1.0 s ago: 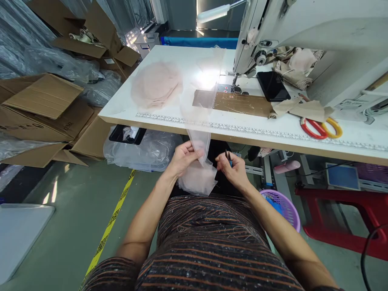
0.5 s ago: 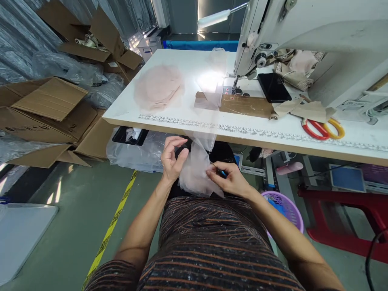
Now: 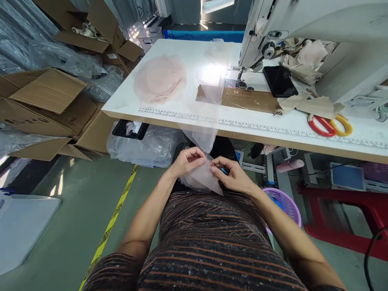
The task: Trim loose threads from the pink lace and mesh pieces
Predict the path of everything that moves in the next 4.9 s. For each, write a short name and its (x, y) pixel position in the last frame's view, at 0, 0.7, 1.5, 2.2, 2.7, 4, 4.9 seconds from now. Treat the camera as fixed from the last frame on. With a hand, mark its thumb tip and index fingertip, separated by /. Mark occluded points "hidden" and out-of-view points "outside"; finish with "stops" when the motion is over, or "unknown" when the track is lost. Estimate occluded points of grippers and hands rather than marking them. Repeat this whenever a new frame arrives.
blue-handled thread snips: (222, 169) (210, 154) (214, 171) (229, 155) (215, 199) (205, 157) (211, 167)
left hand: (208, 162)/(204, 162) (207, 160)/(206, 161) (204, 158)/(205, 160) (198, 158)/(196, 152) (205, 147)/(212, 142) (201, 162)/(201, 165) (203, 157)/(201, 156)
right hand: (210, 168)/(209, 172) (210, 152)/(210, 165) (202, 175)/(211, 176) (212, 155)/(213, 160) (202, 210)/(202, 214) (203, 157)/(204, 170) (198, 176)/(207, 172)

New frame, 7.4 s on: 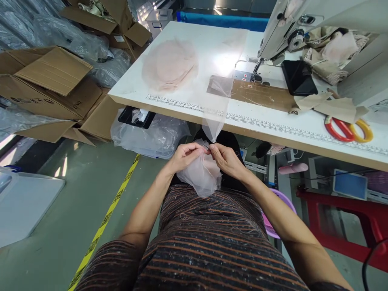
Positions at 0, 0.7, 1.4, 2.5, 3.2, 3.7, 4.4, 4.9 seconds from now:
blue-handled thread snips: (209, 149) (220, 163) (227, 168) (211, 148) (226, 153) (226, 163) (216, 150) (210, 145)
chain of sewn pink mesh pieces: (217, 103) (218, 103) (211, 113) (212, 106) (217, 101) (210, 117) (216, 100) (216, 101)
left hand: (206, 151)/(205, 157) (209, 153)/(212, 150) (187, 135)/(217, 138) (208, 150)/(205, 153) (206, 151)/(200, 138) (187, 135)/(212, 134) (209, 150)/(208, 150) (208, 148)/(205, 152)
right hand: (209, 146)/(207, 157) (207, 167)/(216, 166) (212, 166)/(210, 170) (213, 146)/(215, 161) (210, 157)/(217, 153) (209, 164)/(212, 169) (217, 149)/(211, 159) (210, 144)/(209, 155)

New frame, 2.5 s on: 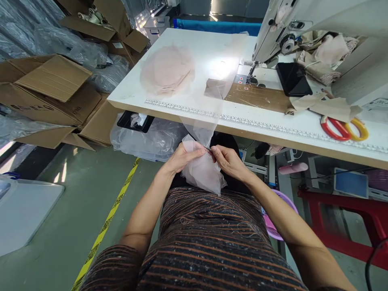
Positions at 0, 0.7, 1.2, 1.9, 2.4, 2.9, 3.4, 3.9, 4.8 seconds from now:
blue-handled thread snips: (210, 150) (225, 155) (225, 165) (215, 152) (209, 147) (208, 146) (214, 151) (228, 146) (219, 177)
chain of sewn pink mesh pieces: (209, 109) (214, 104) (208, 119) (213, 103) (213, 104) (213, 104) (213, 103) (213, 102) (211, 115)
bunch of pink mesh pieces: (202, 169) (204, 170) (204, 177) (204, 172) (202, 169) (202, 169) (203, 169) (203, 173) (203, 173)
left hand: (207, 153)/(204, 155) (205, 153)/(198, 140) (185, 138)/(210, 137) (208, 152)/(207, 152) (207, 150)/(204, 155) (205, 149)/(203, 154) (206, 149)/(204, 154) (210, 134)/(205, 135) (208, 159)/(211, 159)
right hand: (211, 149)/(214, 163) (209, 159)/(216, 154) (208, 166)/(211, 171) (215, 151)/(210, 161) (209, 146)/(208, 158) (209, 144)/(209, 157) (205, 153)/(210, 161) (216, 147)/(219, 151) (207, 181)/(208, 184)

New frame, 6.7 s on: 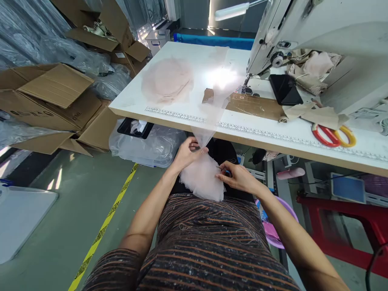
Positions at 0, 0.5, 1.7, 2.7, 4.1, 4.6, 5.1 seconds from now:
blue-handled thread snips: (226, 172) (226, 149) (210, 155) (214, 162) (232, 149) (231, 152) (237, 170)
chain of sewn pink mesh pieces: (211, 112) (209, 119) (222, 115) (221, 112) (219, 129) stops
left hand: (209, 150)/(203, 144) (206, 155)/(204, 161) (206, 160)/(206, 162) (205, 160)/(204, 164) (190, 167)/(188, 169) (204, 155)/(207, 161) (192, 145)/(194, 151)
right hand: (215, 176)/(219, 174) (217, 144)/(210, 147) (211, 153)/(215, 166) (202, 168)/(209, 168) (219, 146)/(220, 156) (217, 147)/(220, 159) (226, 161)/(225, 172)

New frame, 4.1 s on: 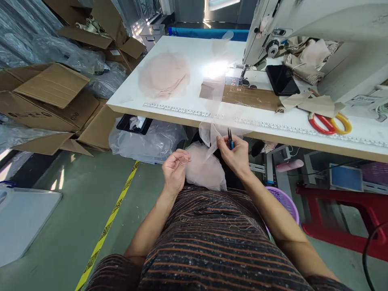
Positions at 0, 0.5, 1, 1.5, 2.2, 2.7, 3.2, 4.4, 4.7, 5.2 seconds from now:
blue-handled thread snips: (230, 140) (229, 144) (236, 160) (248, 144) (253, 86) (199, 135) (192, 136) (212, 155) (209, 146) (211, 141)
chain of sewn pink mesh pieces: (217, 121) (215, 122) (217, 123) (219, 117) (218, 90) (205, 96) stops
left hand: (189, 158)/(188, 161) (203, 148)/(206, 154) (190, 138)/(193, 144) (196, 167)/(194, 152) unknown
right hand: (217, 137)/(219, 148) (215, 139)/(219, 151) (224, 151)/(224, 162) (237, 137)/(236, 147) (239, 80)/(241, 89) (205, 133)/(200, 149) (192, 131)/(191, 148) (199, 161)/(202, 160) (198, 148)/(202, 155) (205, 142)/(204, 151)

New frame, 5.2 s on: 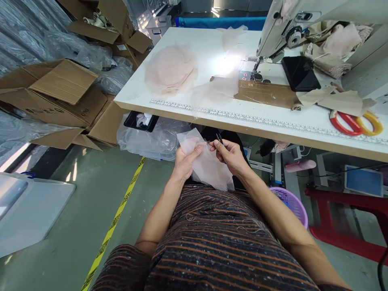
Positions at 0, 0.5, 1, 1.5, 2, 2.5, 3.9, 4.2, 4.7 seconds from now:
blue-handled thread snips: (219, 140) (222, 162) (228, 149) (223, 137) (237, 123) (245, 135) (238, 141) (236, 143) (245, 139)
chain of sewn pink mesh pieces: (215, 94) (215, 94) (213, 92) (215, 101) (221, 104) (226, 109) (225, 110) (224, 109) (228, 111)
bunch of pink mesh pieces: (209, 164) (211, 169) (215, 170) stops
left hand: (204, 147)/(199, 141) (208, 151)/(196, 139) (196, 121)/(195, 125) (205, 144)/(204, 145) (210, 156)/(210, 159) (214, 145)/(216, 147) (219, 154)/(216, 159) (218, 149)/(212, 156) (227, 154)/(225, 153)
right hand: (213, 141)/(211, 150) (213, 165)/(217, 167) (218, 149)/(218, 152) (209, 136)/(211, 141) (223, 117)/(222, 132) (233, 129)/(229, 138) (228, 135)/(224, 136) (228, 135)/(224, 139) (233, 132)/(229, 141)

